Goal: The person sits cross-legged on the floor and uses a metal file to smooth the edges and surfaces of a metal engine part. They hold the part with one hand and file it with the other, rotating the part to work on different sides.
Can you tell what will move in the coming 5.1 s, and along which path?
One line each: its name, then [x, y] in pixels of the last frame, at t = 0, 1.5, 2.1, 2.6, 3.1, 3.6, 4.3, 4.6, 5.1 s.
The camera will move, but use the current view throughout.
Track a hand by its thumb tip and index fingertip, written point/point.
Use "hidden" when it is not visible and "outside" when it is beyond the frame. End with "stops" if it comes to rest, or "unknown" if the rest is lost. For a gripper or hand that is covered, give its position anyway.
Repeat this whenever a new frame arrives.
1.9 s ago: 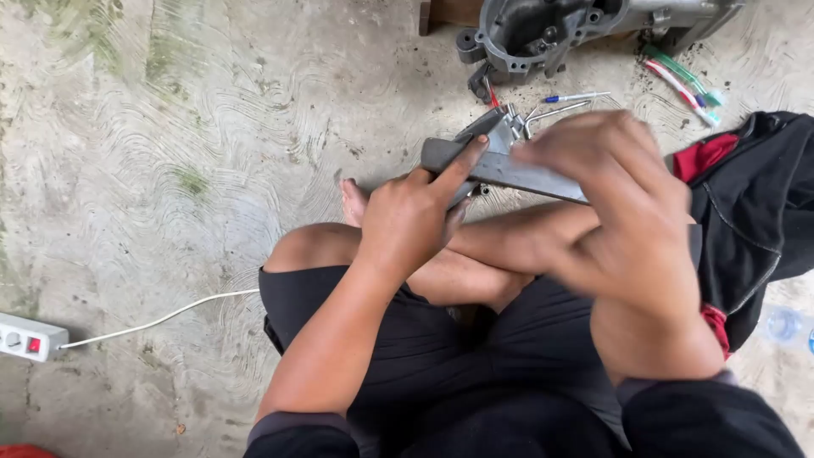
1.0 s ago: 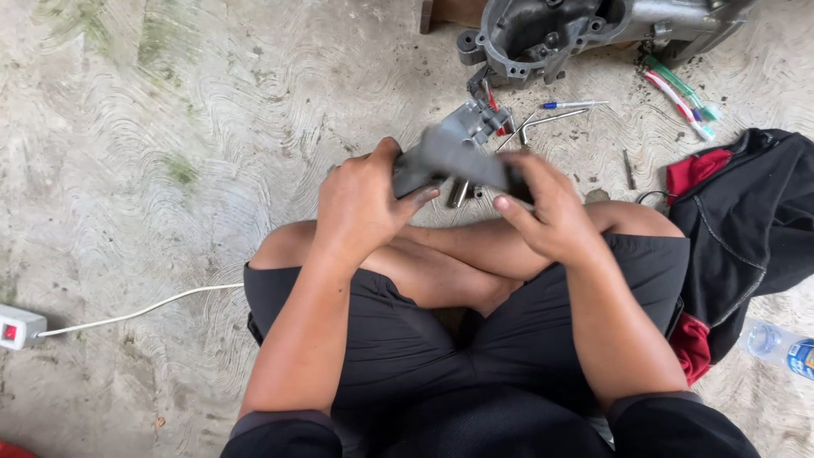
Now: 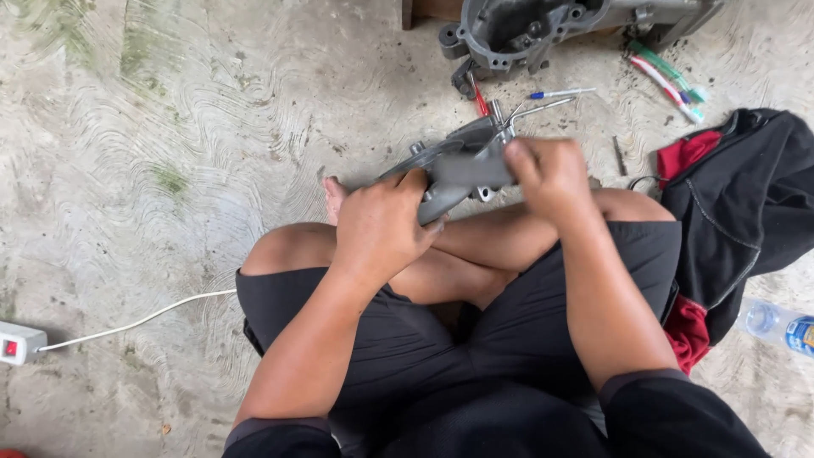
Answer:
flat gray file: [483, 169] [473, 196] [483, 171] [498, 158] [495, 159] [482, 158] [476, 165] [463, 175] [462, 176]
gray metal engine cover: [440, 173] [437, 170] [440, 172] [439, 171] [436, 174] [430, 167] stops
left hand: [441, 220]/[414, 195] [438, 224]/[418, 196] [446, 229]/[416, 208] [439, 223]/[417, 200] [447, 220]/[412, 197] [424, 213]/[397, 179] [401, 234]/[384, 187] [395, 242]/[382, 188] [403, 228]/[389, 170]
right hand: [507, 149]/[518, 174] [494, 157]/[514, 176] [506, 150]/[520, 151] [522, 139]/[521, 149] [519, 142]/[522, 163] [508, 143]/[519, 173] [503, 147]/[511, 177] [489, 154]/[503, 186] [494, 156]/[513, 188]

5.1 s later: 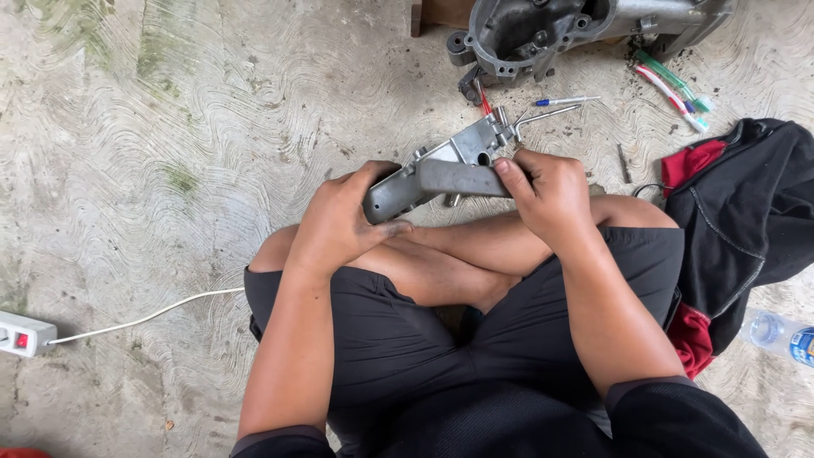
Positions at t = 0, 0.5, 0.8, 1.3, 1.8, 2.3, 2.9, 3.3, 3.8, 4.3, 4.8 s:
flat gray file: [468, 178] [495, 148] [486, 159] [478, 157] [485, 149] [483, 158] [489, 152] [470, 184] [470, 195] [474, 193] [481, 201]
gray metal engine cover: [432, 170] [433, 173] [426, 177] [428, 176] [430, 181] [436, 182] stops
left hand: [408, 229]/[395, 172] [406, 227]/[387, 194] [405, 229]/[386, 197] [413, 232]/[383, 201] [418, 236]/[388, 210] [421, 237]/[395, 209] [424, 246]/[400, 206] [423, 239]/[408, 181] [422, 235]/[412, 183] [420, 237]/[405, 194] [420, 240]/[407, 196]
right hand: [500, 159]/[519, 191] [528, 140]/[535, 174] [515, 147]/[522, 176] [509, 145]/[517, 176] [521, 133]/[525, 175] [517, 145]/[518, 176] [517, 143]/[526, 174] [496, 163]/[510, 189] [498, 172]/[516, 198] [497, 169]/[512, 196] [505, 177]/[520, 206]

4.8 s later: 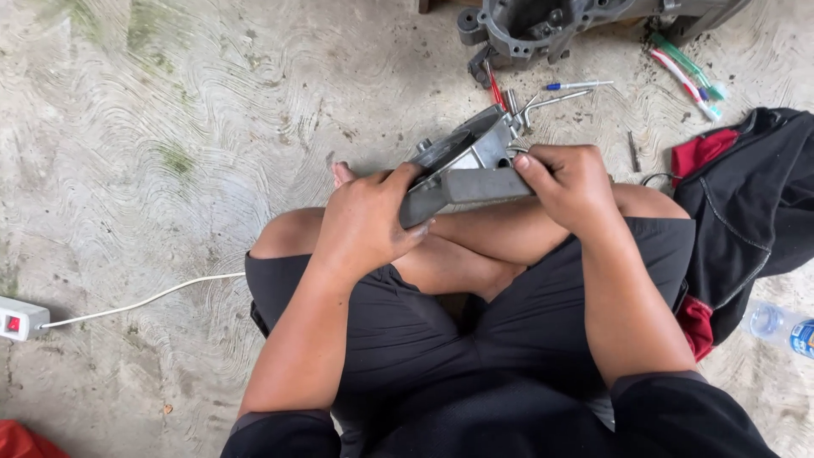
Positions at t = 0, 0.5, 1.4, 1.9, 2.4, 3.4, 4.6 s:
flat gray file: [492, 184] [490, 175] [519, 132] [518, 126] [513, 136] [494, 175] [493, 170]
right hand: [519, 160]/[533, 190] [517, 151]/[534, 176] [546, 120]/[557, 152] [548, 115]/[555, 148] [545, 122]/[549, 155] [521, 156]/[534, 172] [526, 149]/[540, 175]

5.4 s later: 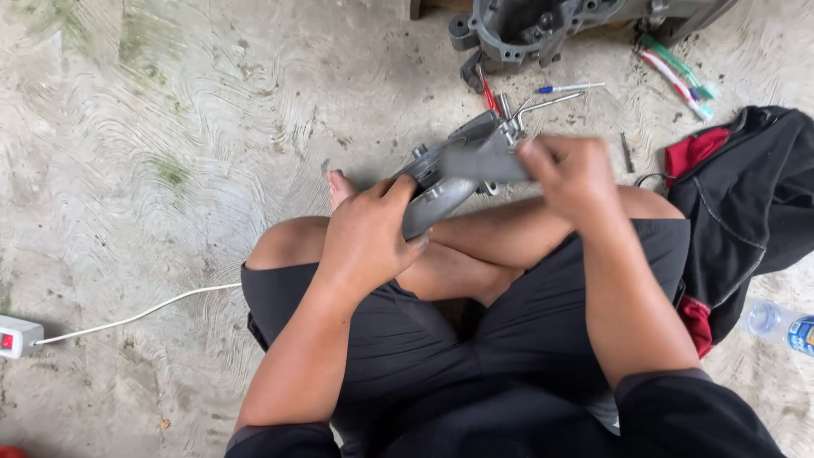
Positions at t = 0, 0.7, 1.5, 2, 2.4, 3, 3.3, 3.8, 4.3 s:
flat gray file: [488, 163] [494, 149] [499, 146] [506, 140] [486, 193] [500, 162] [505, 148] [485, 191] [490, 179]
right hand: [522, 149]/[532, 174] [524, 140]/[533, 169] [532, 132]/[537, 161] [538, 130]/[545, 157] [513, 170]/[531, 188] [531, 145]/[539, 169] [540, 132]/[548, 158] [509, 165]/[526, 190] [517, 162]/[528, 183]

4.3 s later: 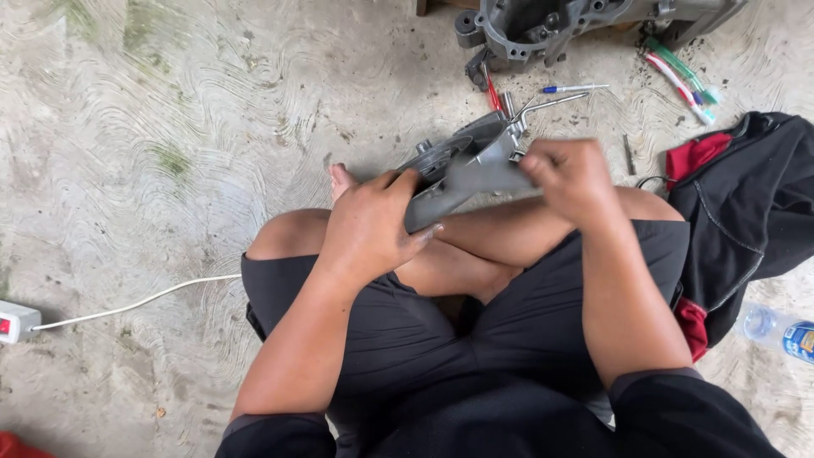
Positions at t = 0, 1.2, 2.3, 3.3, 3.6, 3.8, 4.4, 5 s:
flat gray file: [493, 176] [494, 181] [512, 144] [497, 172] [509, 147] [493, 176] [520, 138] [502, 172]
right hand: [522, 159]/[532, 180] [520, 160]/[535, 183] [540, 130]/[545, 158] [525, 155]/[535, 178] [542, 135]/[546, 164] [520, 156]/[532, 177] [547, 128]/[552, 157] [532, 144]/[539, 175]

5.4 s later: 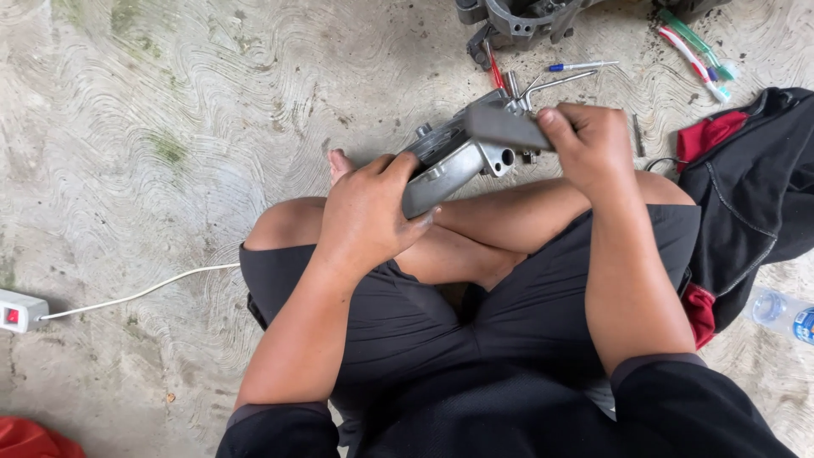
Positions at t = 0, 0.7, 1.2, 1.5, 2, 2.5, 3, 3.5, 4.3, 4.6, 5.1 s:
flat gray file: [513, 129] [495, 162] [510, 124] [505, 152] [502, 136] [514, 120] [525, 112] [526, 107] [525, 113] [514, 128] [510, 130]
right hand: [544, 115]/[557, 149] [522, 138]/[541, 166] [544, 111]/[556, 144] [531, 131]/[554, 162] [536, 120]/[546, 155] [545, 110]/[555, 142] [555, 105]/[565, 142] [559, 100]/[568, 138] [555, 105]/[563, 140] [544, 115]/[560, 145] [544, 116]/[552, 145]

